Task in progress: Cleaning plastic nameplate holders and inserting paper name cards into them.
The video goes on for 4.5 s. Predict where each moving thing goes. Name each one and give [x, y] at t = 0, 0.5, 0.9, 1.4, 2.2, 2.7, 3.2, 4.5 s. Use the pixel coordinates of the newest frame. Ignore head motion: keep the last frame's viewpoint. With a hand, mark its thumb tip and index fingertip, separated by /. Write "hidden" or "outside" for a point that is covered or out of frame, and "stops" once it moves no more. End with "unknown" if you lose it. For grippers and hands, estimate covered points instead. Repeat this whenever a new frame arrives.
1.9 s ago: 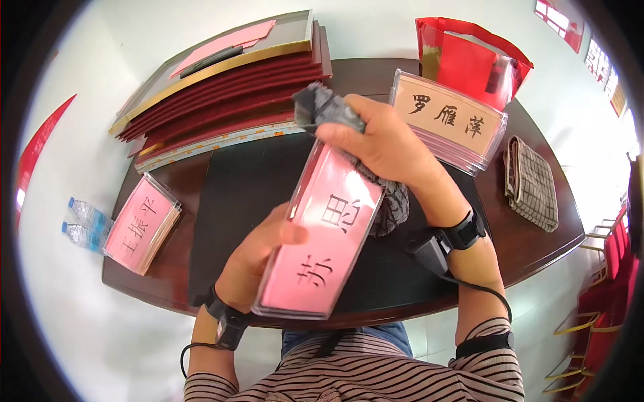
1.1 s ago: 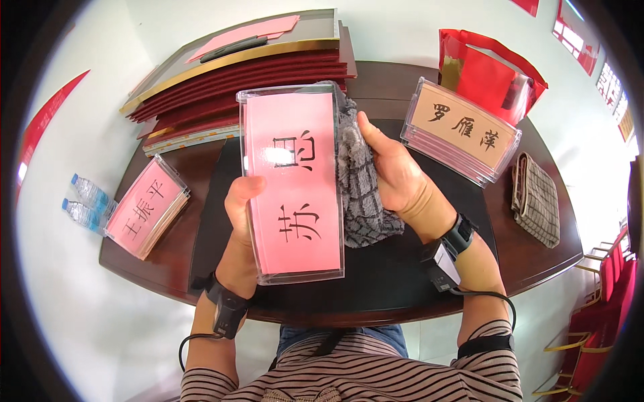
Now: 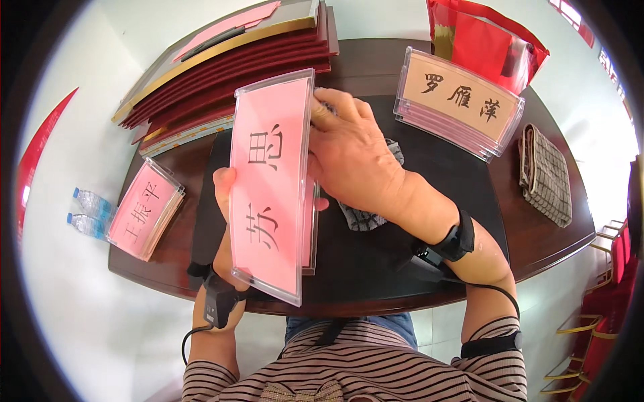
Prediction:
clear plastic nameplate holder: [274, 186] [272, 178] [250, 166] [263, 169] [233, 152] [223, 154] [245, 159] [317, 203]
pink paper name card (苏思): [270, 186] [271, 177] [249, 166] [263, 169] [231, 148] [217, 149] [243, 156] [316, 209]
gray checked cloth: [370, 191] [369, 194] [364, 177] [348, 146] [320, 202] [362, 125] [352, 199] [362, 145]
left hand: [226, 163]/[294, 144] [225, 156]/[284, 135] [212, 158]/[277, 128] [217, 171]/[271, 129] [193, 152]/[218, 123] [182, 156]/[212, 124] [202, 157]/[248, 120] [271, 232]/[313, 179]
right hand: [308, 159]/[293, 126] [317, 160]/[310, 151] [347, 121]/[349, 115] [359, 64]/[327, 77] [312, 131]/[280, 152] [392, 49]/[352, 53] [289, 192]/[276, 175] [338, 132]/[319, 100]

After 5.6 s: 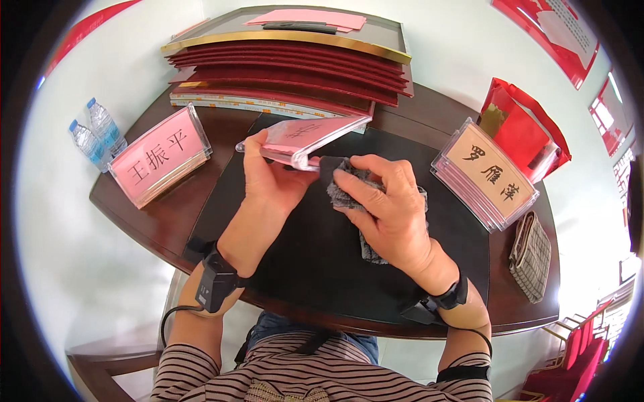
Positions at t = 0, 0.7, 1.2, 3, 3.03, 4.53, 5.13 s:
clear plastic nameplate holder: [300, 139] [321, 130] [341, 158] [368, 159] [369, 152] [333, 167] [326, 151]
pink paper name card (苏思): [307, 132] [319, 127] [342, 155] [367, 157] [368, 149] [386, 152] [386, 147]
white and orange paper insert: hidden hidden hidden hidden hidden [333, 169] [327, 148]
gray checked cloth: [374, 206] [408, 200] [423, 233] stops
left hand: [264, 129]/[296, 124] [288, 123]/[291, 115] [323, 143]/[332, 136] [320, 193]/[353, 164] [317, 192]/[351, 161] [338, 160]/[342, 144] [313, 146]/[317, 126]
right hand: [363, 203]/[347, 174] [420, 141]/[425, 134] [379, 165]/[381, 158] [389, 155]/[385, 145] [390, 153]/[389, 141] [416, 143]/[410, 146] [410, 154]/[414, 139]

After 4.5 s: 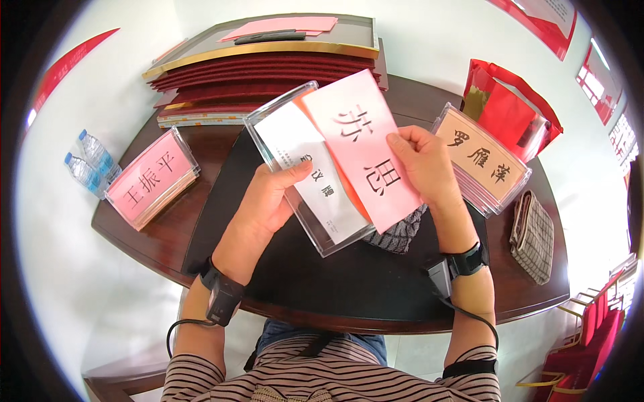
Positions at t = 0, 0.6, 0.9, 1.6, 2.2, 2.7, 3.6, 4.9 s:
clear plastic nameplate holder: [310, 171] [302, 157] [312, 166] [292, 181] [249, 218] [243, 229] [339, 168] [336, 164]
pink paper name card (苏思): [364, 149] [367, 144] [333, 175] [333, 175] [333, 175] [333, 175] hidden hidden
white and orange paper insert: [314, 173] [307, 153] [318, 163] [379, 145] [349, 162] [349, 162] hidden hidden
gray checked cloth: [396, 229] [396, 229] [396, 229] [396, 229] [396, 229] [408, 219] [417, 155] [362, 172]
left hand: [312, 164]/[317, 147] [287, 153]/[291, 133] [302, 163]/[307, 141] [276, 157]/[282, 136] [200, 204]/[213, 183] [197, 218]/[211, 195] [366, 205]/[342, 142] [357, 221]/[358, 185]
right hand: [391, 136]/[387, 140] [390, 148]/[394, 132] [362, 156]/[366, 155] [391, 141]/[393, 136] [397, 166]/[410, 147] [409, 177]/[413, 174] [352, 179]/[349, 136] [323, 225]/[297, 186]

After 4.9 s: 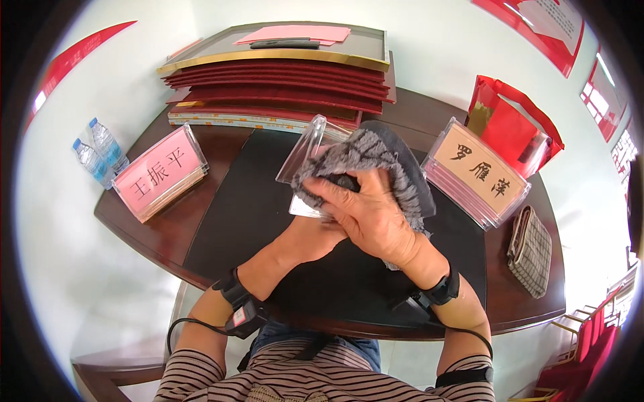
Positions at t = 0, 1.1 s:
left hand: [359, 227]/[362, 192] [339, 234]/[347, 176]
right hand: [326, 228]/[304, 188] [341, 221]/[306, 200]

